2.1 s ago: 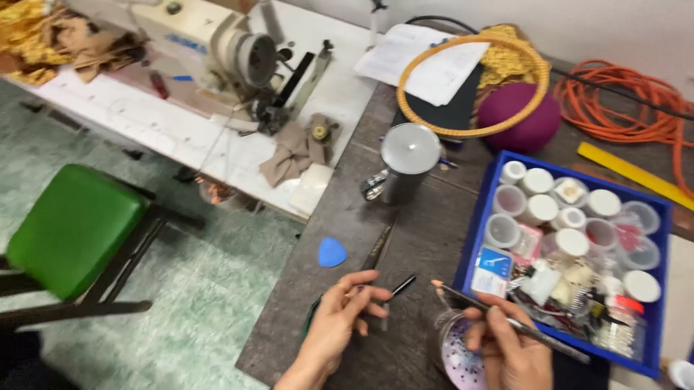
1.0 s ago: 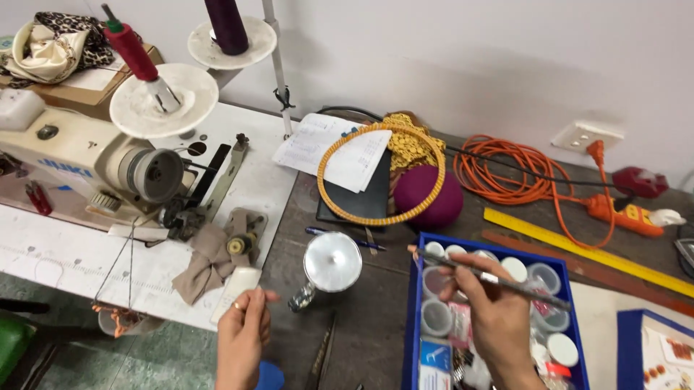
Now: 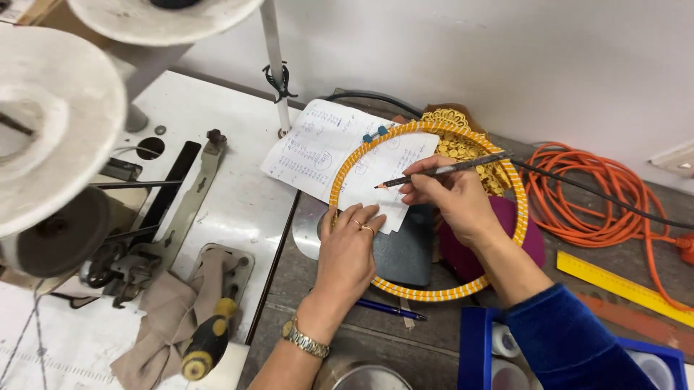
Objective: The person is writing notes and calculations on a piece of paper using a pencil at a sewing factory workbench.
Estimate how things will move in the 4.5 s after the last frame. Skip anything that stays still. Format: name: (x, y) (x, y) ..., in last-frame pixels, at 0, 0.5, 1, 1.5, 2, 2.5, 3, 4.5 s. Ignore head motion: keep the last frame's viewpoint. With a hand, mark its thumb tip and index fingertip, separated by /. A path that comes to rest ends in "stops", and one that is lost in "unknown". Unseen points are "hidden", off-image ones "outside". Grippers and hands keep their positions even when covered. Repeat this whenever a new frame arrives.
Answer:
black pencil: (442, 170) (448, 171) (435, 183) (428, 192) (428, 192) (435, 189) (438, 185) (465, 195)
left hand: (366, 235)/(385, 218) (361, 238)/(381, 220) (365, 241)/(383, 233) (365, 243)/(382, 239) (369, 243)/(384, 241) (369, 243)/(384, 242) (368, 242)/(383, 241) (331, 218)/(350, 198)
right hand: (412, 177)/(408, 172) (413, 183)/(408, 178) (401, 200)/(399, 195) (397, 209)/(392, 204) (397, 209)/(393, 204) (404, 210)/(400, 206) (406, 205)/(403, 201) (426, 187)/(412, 174)

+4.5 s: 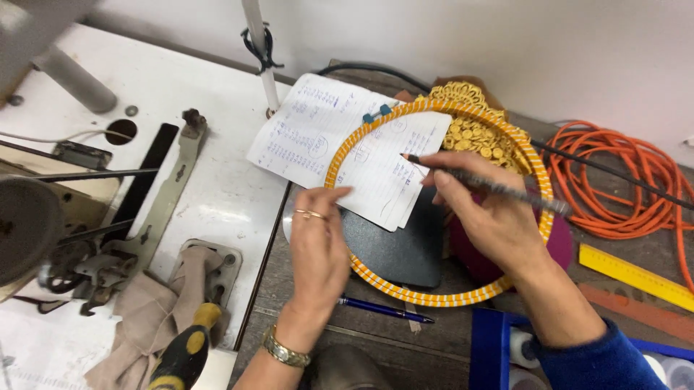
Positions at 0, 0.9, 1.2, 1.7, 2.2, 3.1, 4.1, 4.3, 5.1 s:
black pencil: (485, 183) (483, 329) (518, 317) outside outside outside outside outside outside
sheets of paper with handwritten notes: (349, 149) (351, 141) (337, 97) outside outside outside outside outside outside
orange embroidery hoop: (439, 202) (458, 212) (498, 210) (504, 239) stops
left hand: (328, 210)/(350, 187) (312, 177)/(319, 159) (323, 213)/(335, 169) unknown
right hand: (439, 175)/(422, 159) (474, 314)/(457, 299) (511, 311)/(498, 293) outside outside outside outside outside outside

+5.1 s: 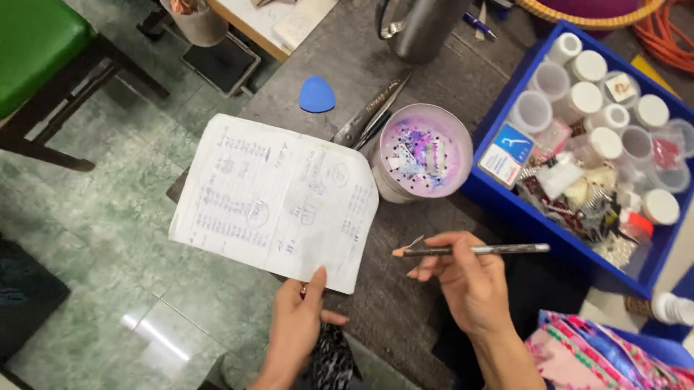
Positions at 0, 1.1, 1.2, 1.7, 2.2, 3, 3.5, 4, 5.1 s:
black pencil: (472, 250) (433, 250) (429, 250) (416, 251) (421, 260) (435, 265) (431, 288) stops
sheets of paper with handwritten notes: (278, 203) (287, 207) (291, 206) (291, 206) (297, 203) (292, 210) (287, 222) stops
small purple pencil cap: hidden (309, 273) (319, 264) hidden hidden hidden (316, 294) stops
left hand: (323, 269)/(329, 282) (331, 258)/(342, 257) (337, 253)/(351, 252) (296, 291)/(298, 309) (337, 277)/(318, 304) (338, 274)/(336, 254) stops
right hand: (459, 242)/(431, 245) (395, 259)/(391, 256) (399, 261)/(394, 254) (396, 259)/(385, 254) (388, 267)/(388, 260) (394, 268)/(393, 263) (374, 283)/(375, 278) stops

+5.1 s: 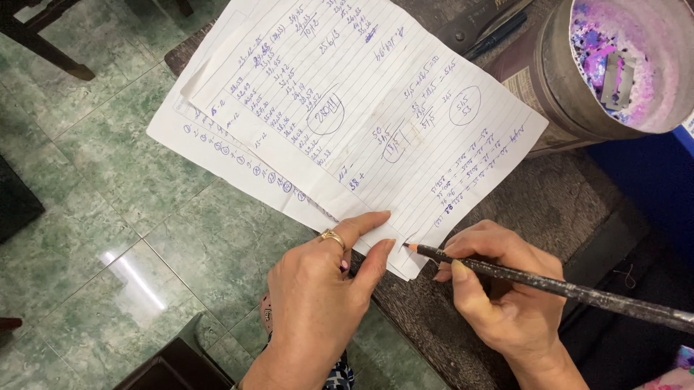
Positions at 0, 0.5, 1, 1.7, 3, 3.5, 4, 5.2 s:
black pencil: (557, 287) (560, 283) (565, 276) (564, 278) (575, 271) (581, 257) (625, 187) hidden
left hand: (386, 244)/(383, 215) (386, 244)/(383, 215) (384, 244)/(383, 216) (384, 245)/(383, 217) (384, 245)/(382, 217) (374, 248)/(372, 229) (325, 218)/(337, 213) unknown
right hand: (452, 258)/(452, 252) (454, 255)/(454, 248) (464, 245)/(464, 241) (461, 246)/(462, 244) (486, 241)/(489, 236) (501, 242)/(492, 237) (609, 182)/(561, 179) unknown

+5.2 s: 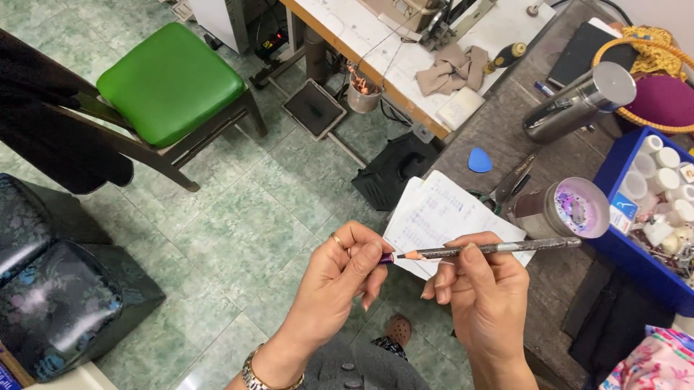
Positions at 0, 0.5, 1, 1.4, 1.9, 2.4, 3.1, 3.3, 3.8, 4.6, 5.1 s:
black pencil: (490, 248) (477, 238) (514, 252) (626, 289) outside outside (658, 264) (623, 259) (606, 261) (644, 257) (633, 270)
small purple pencil cap: (386, 258) (345, 219) (376, 233) hidden hidden hidden hidden (484, 244) (506, 242) hidden hidden
translucent white pencil cap: hidden hidden hidden hidden hidden hidden (519, 232) (524, 257) (536, 257) (534, 232) (534, 254)
left hand: (377, 245)/(387, 256) (341, 222)/(367, 214) (362, 217)/(376, 216) (468, 213)/(478, 216) (488, 222)/(491, 212) (490, 224)/(490, 214) (505, 236)/(498, 232) (515, 258)/(511, 250) (534, 253)/(529, 244) (527, 226)/(537, 231) (530, 246)/(530, 252)
right hand: (467, 248)/(450, 250) (455, 237)/(441, 238) (490, 246)/(473, 248) (596, 270)/(586, 267) (684, 268)/(677, 265) (680, 265)/(672, 265) (633, 249)/(614, 239) (616, 247)/(582, 238) (592, 250)/(567, 241) (627, 246)/(602, 242) (609, 262)/(596, 262)

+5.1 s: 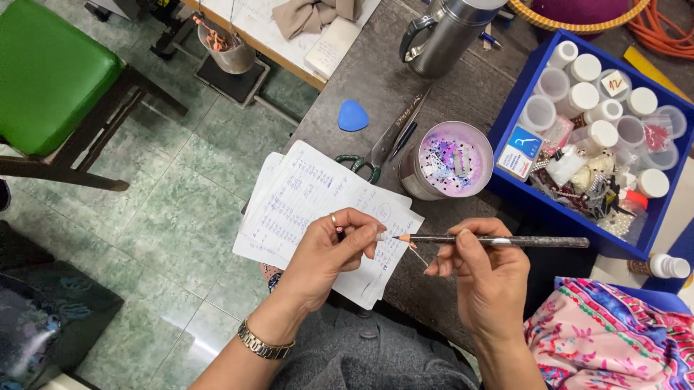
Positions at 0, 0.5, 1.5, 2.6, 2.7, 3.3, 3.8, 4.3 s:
black pencil: (491, 241) (484, 269) (475, 292) (494, 288) (502, 287) (514, 285) (485, 300) (497, 261)
translucent white pencil cap: (383, 236) (388, 235) (392, 228) (404, 230) (404, 231) (401, 232) hidden hidden
left hand: (375, 228)/(380, 232) (388, 226)/(395, 230) (393, 221)/(392, 227) (408, 219)/(405, 230) (408, 220)/(405, 232) (404, 223)/(401, 234) (402, 222)/(394, 231) (383, 220)/(380, 229)
right hand: (463, 235)/(455, 234) (448, 264)/(437, 253) (412, 286)/(408, 282) (418, 277)/(413, 275) (426, 273)/(419, 271) (443, 271)/(438, 266) (411, 288)/(405, 282) (436, 253)/(427, 243)

